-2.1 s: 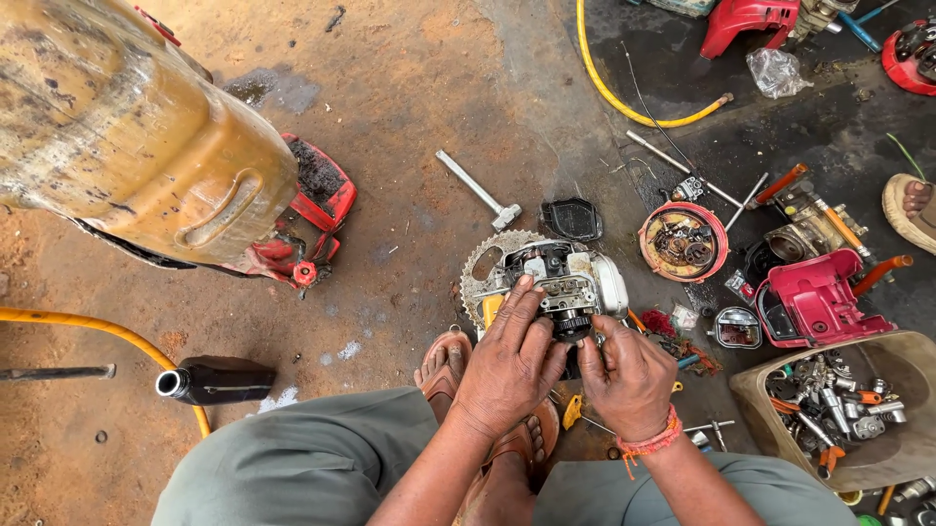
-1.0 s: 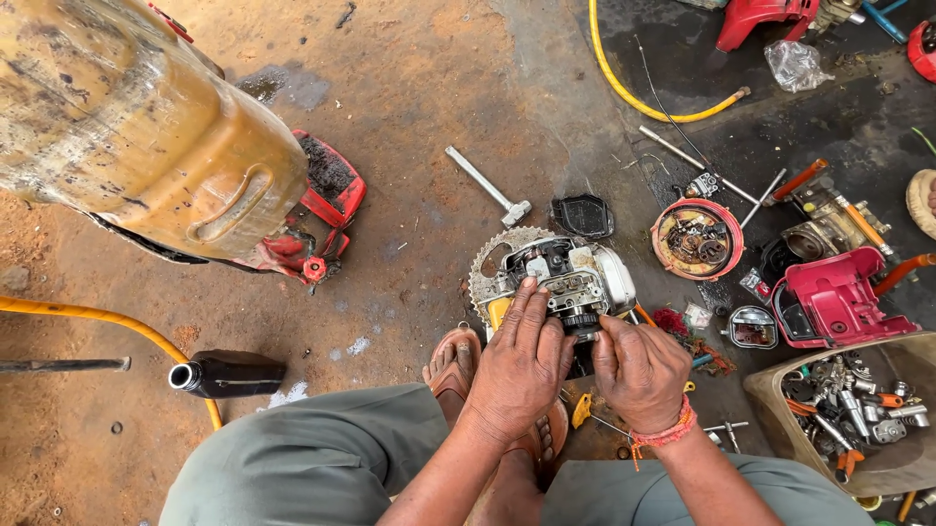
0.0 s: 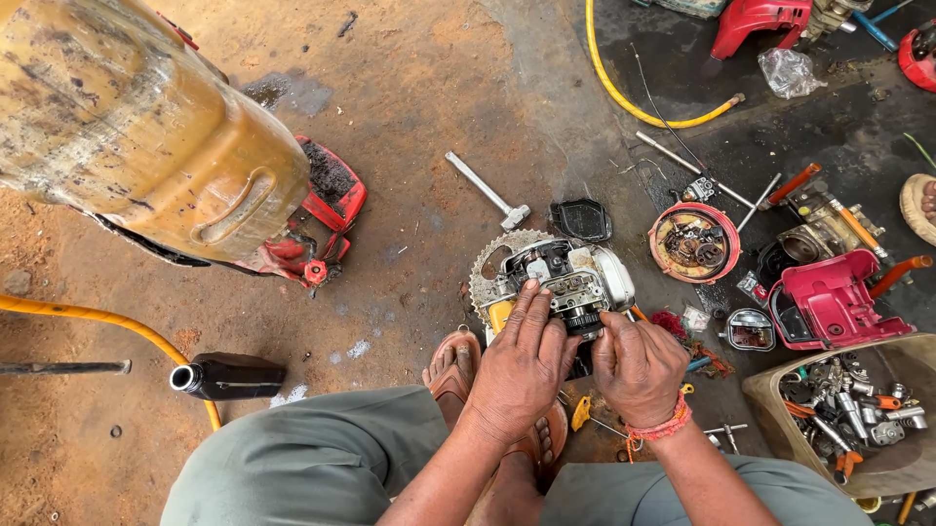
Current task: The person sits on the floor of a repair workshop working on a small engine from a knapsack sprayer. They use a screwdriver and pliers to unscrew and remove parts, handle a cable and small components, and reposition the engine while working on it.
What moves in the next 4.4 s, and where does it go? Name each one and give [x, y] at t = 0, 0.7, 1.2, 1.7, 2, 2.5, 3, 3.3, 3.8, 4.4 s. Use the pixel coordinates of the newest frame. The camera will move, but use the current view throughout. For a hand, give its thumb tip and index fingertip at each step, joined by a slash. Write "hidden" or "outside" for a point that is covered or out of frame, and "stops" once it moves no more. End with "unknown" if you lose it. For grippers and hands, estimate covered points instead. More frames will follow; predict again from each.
left hand: [578, 345]/[557, 323] [577, 346]/[558, 318] [572, 339]/[558, 312] [580, 340]/[563, 316] [575, 336]/[560, 313] [577, 341]/[562, 316] [566, 355]/[577, 317] [567, 350]/[576, 316] [582, 345]/[568, 321] [586, 339]/[573, 323]

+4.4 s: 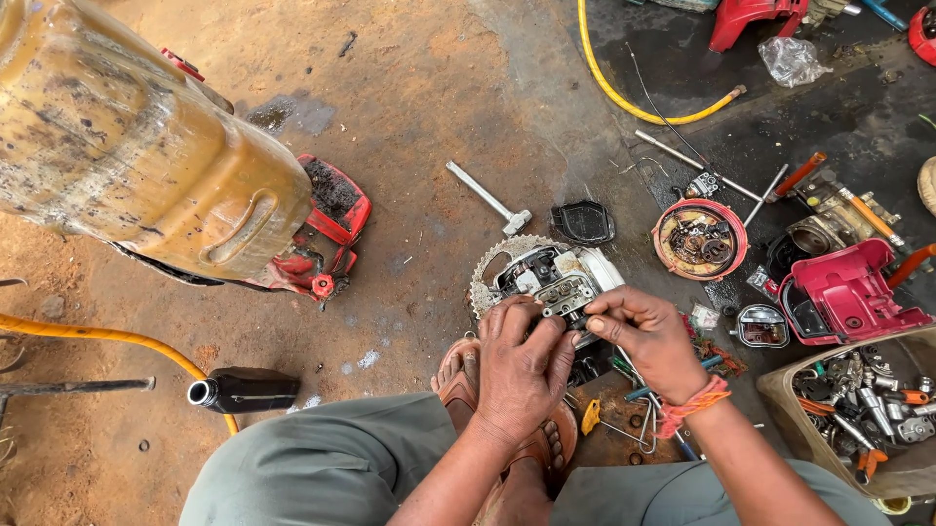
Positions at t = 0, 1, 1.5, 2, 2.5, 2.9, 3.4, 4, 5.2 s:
small sprayer engine: [562, 297] [550, 270] [555, 272] [556, 281] [554, 287] stops
thin metal pin: hidden [614, 299] [593, 322] [569, 304] [565, 310] [565, 310] [588, 319] [616, 330] hidden
left hand: [574, 340]/[560, 325] [566, 332]/[551, 307] [557, 350]/[572, 327] [558, 355]/[570, 336] [561, 358]/[571, 338] [563, 356]/[567, 337] [563, 358]/[568, 339] [568, 349]/[559, 322] [571, 350]/[563, 326]
right hand: [595, 323]/[593, 308] [633, 323]/[630, 300] [596, 324]/[597, 312] [594, 323]/[584, 300] [598, 323]/[577, 309] [604, 322]/[579, 309] [596, 325]/[571, 310] [594, 338]/[607, 306] [592, 325]/[601, 314]

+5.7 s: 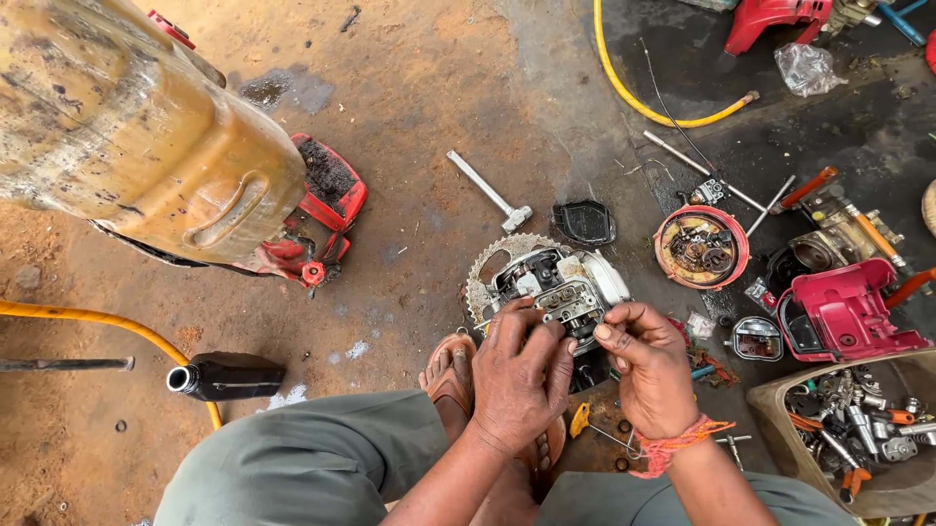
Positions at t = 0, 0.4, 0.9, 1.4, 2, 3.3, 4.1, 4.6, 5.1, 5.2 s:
small sprayer engine: [560, 300] [561, 296] [556, 280] [561, 262] [562, 259] [569, 313] stops
thin metal pin: hidden [663, 354] [623, 320] hidden hidden [602, 353] [605, 347] [603, 336] stops
left hand: [573, 349]/[560, 337] [578, 346]/[555, 312] [595, 329]/[552, 302] [597, 307]/[553, 289] [598, 299]/[553, 289] [595, 348]/[555, 335] [594, 348]/[558, 337] [568, 317]/[559, 322] stops
right hand: [610, 330]/[617, 318] [672, 354]/[668, 324] [653, 340]/[647, 327] [648, 320]/[644, 313] [656, 321]/[653, 311] [598, 367]/[622, 365] [597, 359]/[619, 357] [588, 349]/[614, 328] [594, 356]/[611, 325] [594, 356]/[611, 325]

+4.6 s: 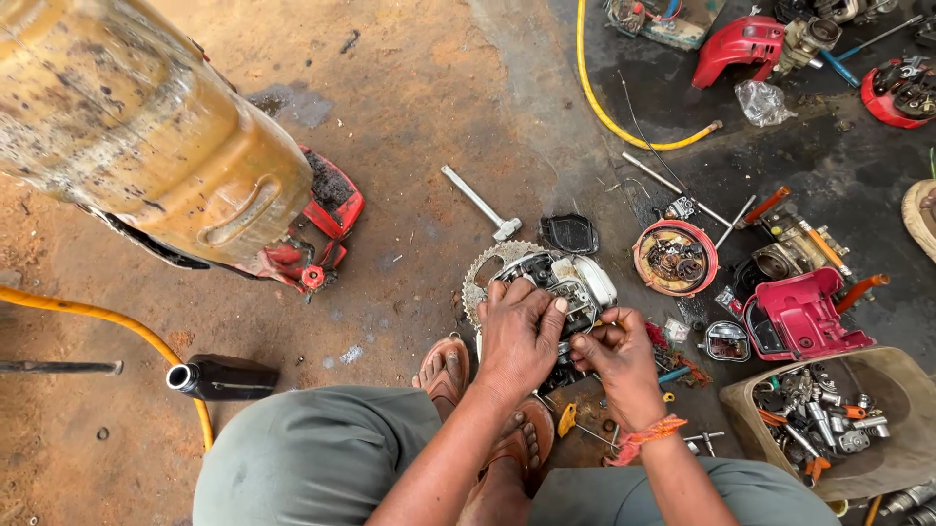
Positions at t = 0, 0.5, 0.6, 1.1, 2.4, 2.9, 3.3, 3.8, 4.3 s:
small sprayer engine: [563, 300] [565, 302] [564, 302] [561, 301] [561, 305] [554, 290] [561, 293] [569, 310] [583, 319]
left hand: [564, 302]/[555, 308] [561, 305]/[554, 307] [561, 304]/[555, 306] [560, 308]/[555, 307] [545, 345]/[559, 310] [577, 340]/[511, 258] [556, 332]/[527, 263] [594, 355]/[532, 273] [590, 379]/[555, 273]
right hand: [580, 339]/[602, 320] [585, 342]/[600, 316] [586, 343]/[600, 315] [582, 341]/[596, 316] [589, 342]/[600, 320] [647, 307]/[655, 286] [569, 334]/[606, 264] [582, 370]/[622, 296] [565, 373]/[644, 328]

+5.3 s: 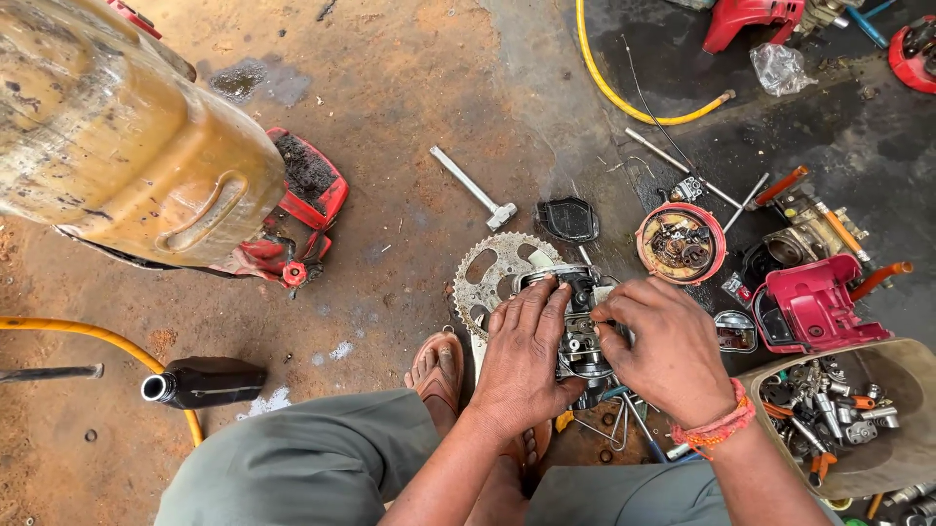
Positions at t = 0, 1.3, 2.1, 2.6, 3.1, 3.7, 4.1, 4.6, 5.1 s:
small sprayer engine: [578, 324] [583, 328] [590, 321] [574, 308] [538, 301] [513, 287] [515, 292] [528, 301] [529, 308]
thin metal pin: hidden hidden hidden [626, 342] hidden hidden hidden hidden [537, 357]
left hand: [580, 387]/[562, 284] [575, 388]/[558, 285] [575, 382]/[562, 282] [574, 369]/[536, 273] [534, 337]/[494, 308] [492, 304]/[463, 282] [500, 308]/[456, 291] [533, 331]/[506, 271] [546, 335]/[511, 268]
right hand: [601, 330]/[601, 316] [758, 427]/[765, 401] unknown

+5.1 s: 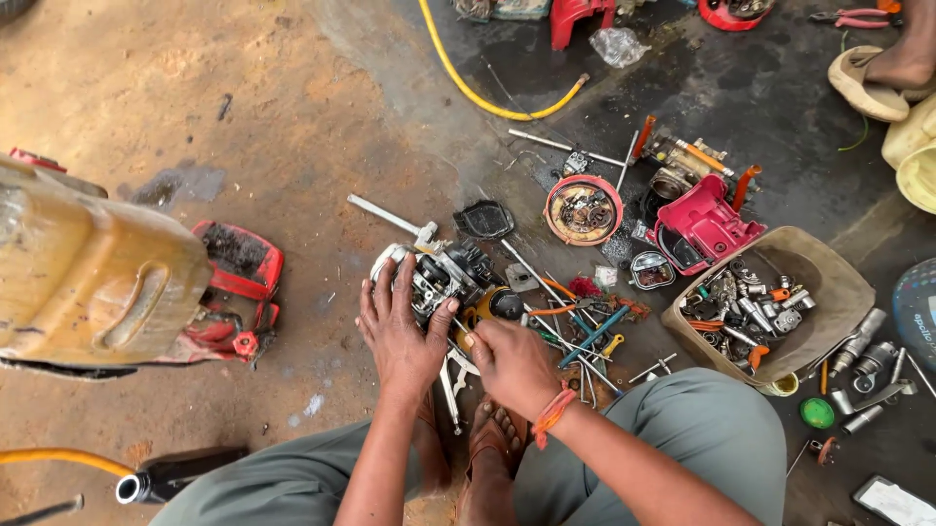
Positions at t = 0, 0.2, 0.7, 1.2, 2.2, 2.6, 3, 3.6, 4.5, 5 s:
thin metal pin: [462, 327] [465, 329] [464, 330] [469, 328] [535, 317] hidden hidden hidden hidden hidden
left hand: [458, 303]/[410, 257] [457, 304]/[408, 261] [455, 305]/[406, 262] [460, 297]/[408, 254] [395, 299]/[343, 275] [396, 302]/[358, 279] [388, 300]/[352, 282] [376, 302]/[341, 285] [426, 334]/[396, 310] unknown
right hand: [473, 336]/[483, 346] [474, 342]/[477, 359] [460, 345]/[476, 353] [463, 352]/[471, 370] [526, 293]/[525, 285] [520, 299]/[520, 292] [516, 296]/[518, 288] [523, 291]/[522, 286] [569, 224]/[567, 224] [588, 126]/[617, 112]

